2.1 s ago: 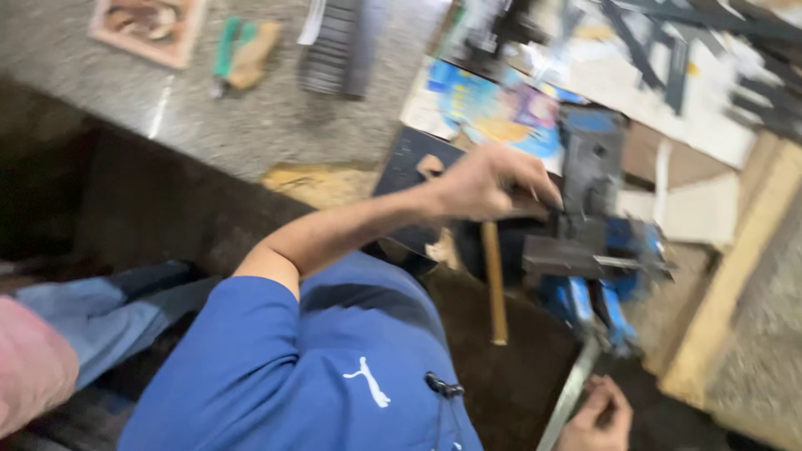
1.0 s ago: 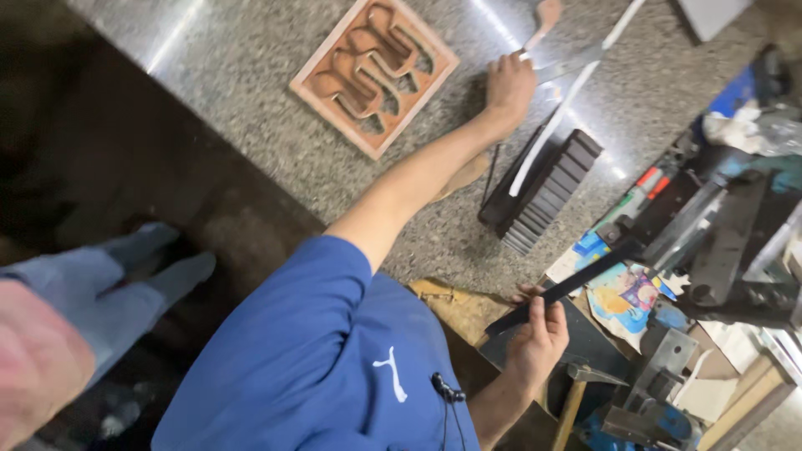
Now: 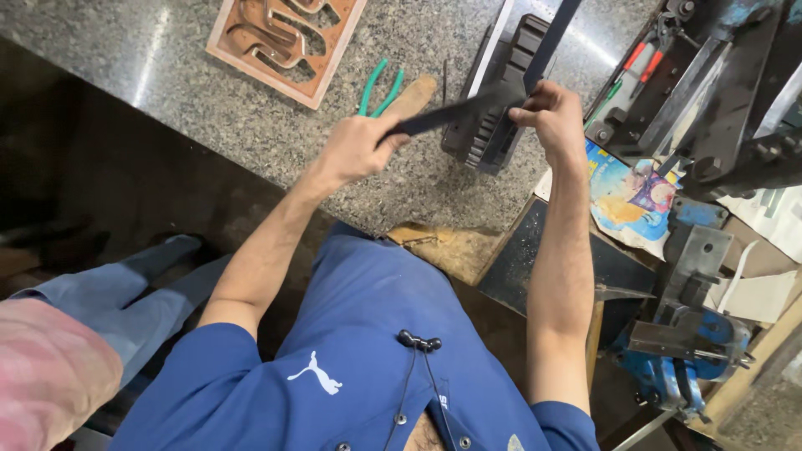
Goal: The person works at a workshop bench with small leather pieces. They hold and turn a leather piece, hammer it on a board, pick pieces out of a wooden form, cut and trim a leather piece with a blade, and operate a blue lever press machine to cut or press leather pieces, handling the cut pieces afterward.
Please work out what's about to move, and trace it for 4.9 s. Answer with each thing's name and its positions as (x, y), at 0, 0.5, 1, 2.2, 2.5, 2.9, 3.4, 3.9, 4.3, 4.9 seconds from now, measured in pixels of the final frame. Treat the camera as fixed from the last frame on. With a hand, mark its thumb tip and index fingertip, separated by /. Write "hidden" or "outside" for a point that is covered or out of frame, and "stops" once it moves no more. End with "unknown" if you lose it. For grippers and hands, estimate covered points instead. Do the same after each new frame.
dark steel strip: (550, 45) (529, 88) (520, 100) (520, 100) (520, 100) (520, 100) (520, 100) (520, 100) (520, 100) (538, 224)
flat grey metal file: (449, 114) (472, 150) (472, 156) (468, 156) (474, 159) (469, 156) (469, 157) (462, 113) (431, 133) (437, 154)
wooden-handled hammer: (594, 332) (594, 332) (594, 332) (504, 210) (584, 257) (586, 242) (566, 236) (582, 320) (632, 329) (632, 329)
left hand: (405, 140)/(403, 125) (412, 148)/(419, 137) (415, 141)/(440, 132) (418, 149)/(436, 140) (416, 153)/(438, 141) (416, 153)/(435, 142) (421, 153)/(438, 142) (411, 133)/(409, 127) (413, 167)/(405, 145) (522, 238)/(556, 204)
right hand: (514, 111)/(517, 91) (507, 110)/(512, 91) (553, 138)/(575, 118) (484, 237)/(515, 205) (516, 269)/(563, 253) (534, 279)/(586, 270) (532, 275)/(580, 253) (576, 321)/(600, 306) (524, 228)/(539, 210) (556, 234)/(552, 218)

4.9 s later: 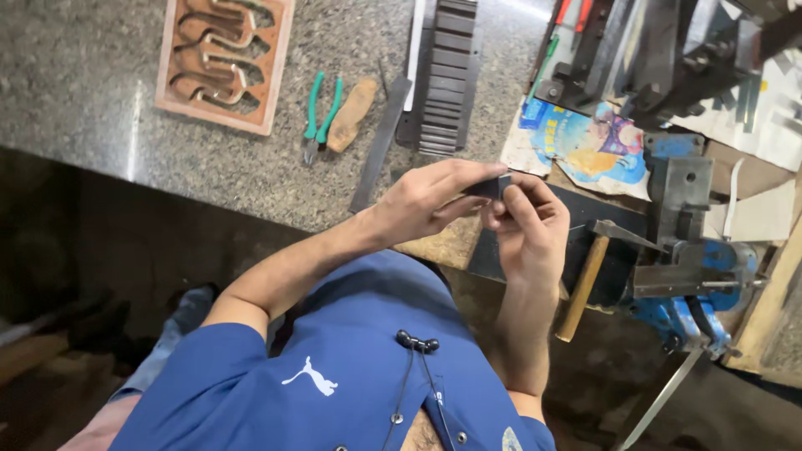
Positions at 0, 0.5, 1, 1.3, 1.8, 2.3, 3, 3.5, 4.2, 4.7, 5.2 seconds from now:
dark steel strip: (491, 188) (472, 214) (465, 218) (485, 240) (498, 233) (496, 251) (495, 246) (446, 246) (498, 236) (504, 243) (481, 194)
curved wooden template piece: (526, 220) (529, 227) (538, 218) (524, 234) (512, 241) (517, 250) (518, 244) (499, 242) (525, 256) (523, 262) (522, 235)
left hand: (480, 206)/(497, 162) (489, 184)/(501, 132) (476, 179)/(486, 136) (491, 207)/(503, 165) (503, 217)/(517, 177) (510, 216)/(526, 183) (513, 208)/(514, 189) (520, 214)/(529, 204) (469, 271)/(518, 230) (455, 264)/(517, 251) (453, 215)/(493, 198)
right hand: (516, 195)/(509, 180) (537, 241)/(536, 214) (545, 215)/(545, 197) (546, 230)/(542, 208) (522, 243)/(535, 224) (526, 244)/(544, 228) (526, 231)/(545, 216) (520, 242)/(554, 198) (549, 265)/(594, 238) (544, 272)/(590, 246) (534, 245)/(573, 220)

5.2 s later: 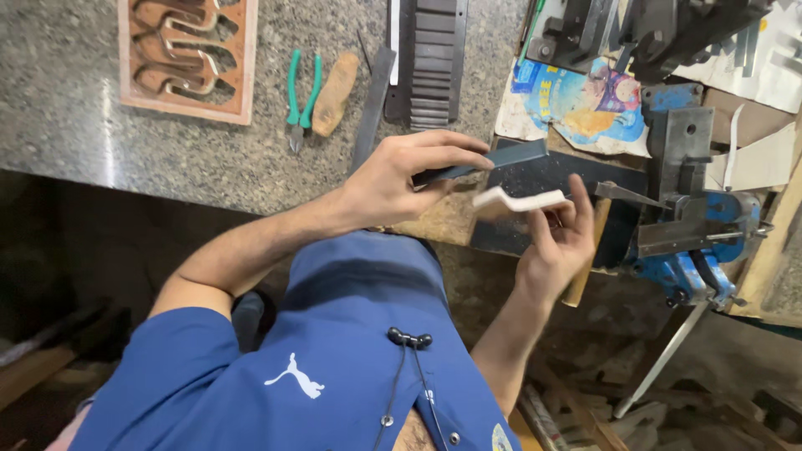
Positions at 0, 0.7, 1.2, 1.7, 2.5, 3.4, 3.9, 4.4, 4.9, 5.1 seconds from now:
dark steel strip: (476, 164) (622, 196) (627, 177) (639, 157) (647, 156) (646, 155) (649, 156) (651, 155) (663, 159) (725, 167)
curved wooden template piece: (520, 203) hidden hidden (502, 190) stops
steel lever handle of blue press: (659, 361) (659, 361) (623, 364) (607, 357) (608, 363) (603, 351) (599, 351) (604, 355) (610, 357) (625, 346)
left hand: (448, 189)/(489, 168) (587, 208)/(626, 196) (644, 167)/(673, 158) (631, 162)/(660, 155) (633, 162)/(667, 151) (633, 161)/(662, 152) (635, 161)/(662, 152) (639, 162)/(663, 151) (655, 158)/(680, 153) (710, 172)/(737, 161)
right hand: (532, 212)/(570, 183) (633, 332)/(683, 343) (603, 406)/(610, 418) (594, 394)/(602, 402) (589, 398)/(595, 403) (593, 398)/(596, 398) (589, 395)/(593, 398) (588, 388)/(589, 390) (591, 396)/(600, 398) (617, 389)/(629, 389)

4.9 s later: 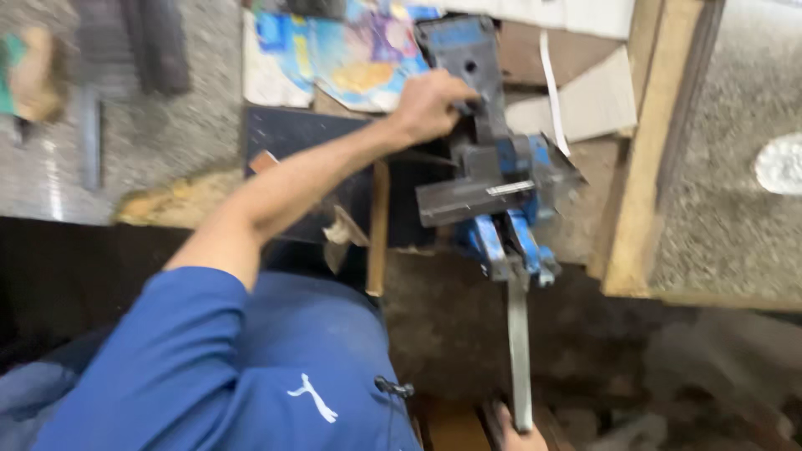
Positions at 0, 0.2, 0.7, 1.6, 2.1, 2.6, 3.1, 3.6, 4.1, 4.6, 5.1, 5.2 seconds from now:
dark steel strip: (464, 106) (485, 97) (270, 71) (65, 163) (35, 208) (58, 238) (95, 262) (78, 243) (86, 245) (144, 230) (162, 245) (163, 247)
curved wooden template piece: (263, 163) (263, 163) (245, 159) (188, 146) (108, 200) (134, 200) (142, 207) (163, 204) (183, 204) (212, 192) (242, 204) (250, 207)
steel lever handle of blue press: (519, 355) (517, 338) (492, 347) stops
left hand: (457, 107)/(478, 96) (475, 107)/(491, 87) (264, 109)/(267, 58) (48, 100)/(94, 88) (46, 181)/outside (96, 185)/(30, 94) (133, 163)/(106, 112) (128, 173)/(71, 118) (152, 183)/(80, 116) (193, 165)/(172, 105) (206, 167)/(203, 120) (206, 170)/(201, 123)
right hand: (497, 402)/(511, 403) (509, 391)/(527, 390) (349, 218)/(356, 204) (236, 140)/(245, 116) (177, 165)/(187, 136) (186, 179)/(201, 145) (183, 187)/(197, 159) (195, 181)/(205, 152) (205, 177)/(208, 150) (226, 180)/(224, 147) (240, 194)/(255, 163) (248, 200)/(263, 170)

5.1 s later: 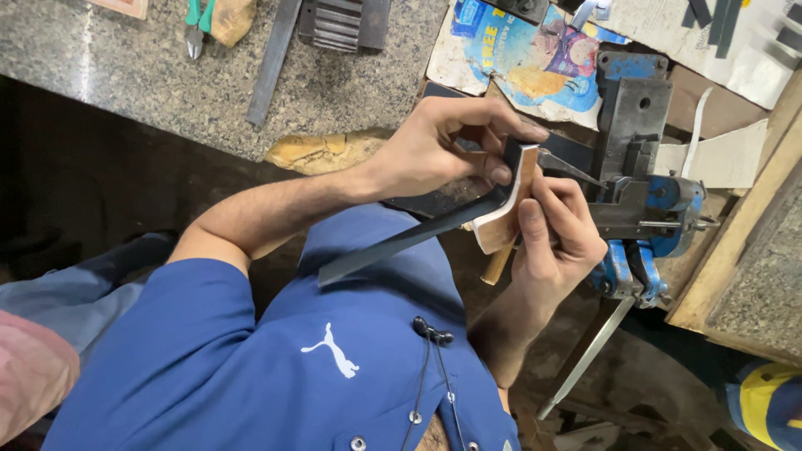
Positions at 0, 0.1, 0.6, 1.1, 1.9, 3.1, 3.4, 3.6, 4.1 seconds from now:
dark steel strip: (439, 227) (440, 229) (441, 236) (451, 204) (482, 203) (608, 139) (601, 137) stops
curved wooden template piece: (513, 207) (515, 210) (518, 218) (512, 181) hidden (475, 177) stops
steel lever handle of blue press: (588, 357) (588, 357) (588, 357) (588, 357) (588, 357) (534, 370) stops
left hand: (502, 169)/(540, 135) (501, 172)/(540, 138) (496, 184)/(545, 146) (491, 145)/(528, 112) (522, 177)/(538, 168) (592, 127)/(616, 133) (587, 127)/(612, 132) (582, 126)/(613, 130) (579, 126)/(609, 133)
right hand: (524, 201)/(539, 175) (527, 207)/(540, 182) (530, 216)/(544, 193) (522, 181)/(522, 163) (504, 203)/(511, 196) (532, 422)/(537, 434) (525, 405)/(534, 413) stops

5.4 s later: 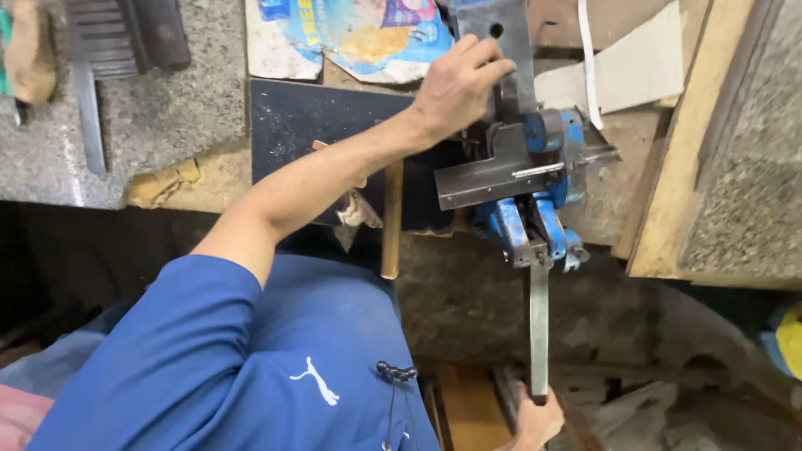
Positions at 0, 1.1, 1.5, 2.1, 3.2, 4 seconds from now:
dark steel strip: (482, 106) (276, 143) (184, 166) (178, 203) (164, 242) (272, 152)
curved wooden template piece: (336, 158) (336, 158) (337, 151) (212, 165) (215, 199) (284, 167)
steel lever handle of blue press: (539, 332) (488, 337) stops
left hand: (487, 73)/(506, 64) (224, 107)/(208, 41) (184, 72)/(156, 9) (212, 140)/(186, 86) (212, 181)/(184, 130) (211, 135)/(185, 112)
right hand: (516, 376)/(533, 378) (302, 181)/(297, 137) (337, 143)/(348, 127) (215, 150)/(214, 109) (238, 189)/(214, 142) (310, 189)/(319, 139)

